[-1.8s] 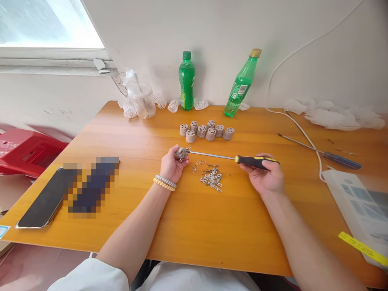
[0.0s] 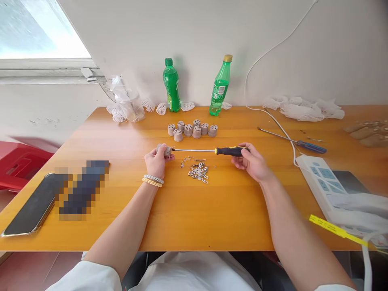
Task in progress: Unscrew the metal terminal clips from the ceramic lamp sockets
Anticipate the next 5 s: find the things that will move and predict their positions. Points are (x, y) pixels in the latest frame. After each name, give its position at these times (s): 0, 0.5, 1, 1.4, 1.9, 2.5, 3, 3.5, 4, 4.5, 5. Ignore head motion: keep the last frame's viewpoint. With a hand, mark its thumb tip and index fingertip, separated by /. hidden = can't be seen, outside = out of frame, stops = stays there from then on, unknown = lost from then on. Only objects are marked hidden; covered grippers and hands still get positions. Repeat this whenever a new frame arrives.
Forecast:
right hand: (241, 148)/(238, 148) (239, 147)/(235, 152) (240, 144)/(238, 155) (238, 146)/(237, 157) (241, 145)/(235, 158) (241, 147)/(234, 150) (238, 148)/(235, 150) (237, 149)/(235, 151) (239, 150)/(234, 151) (240, 147)/(235, 158) (238, 147)/(236, 160)

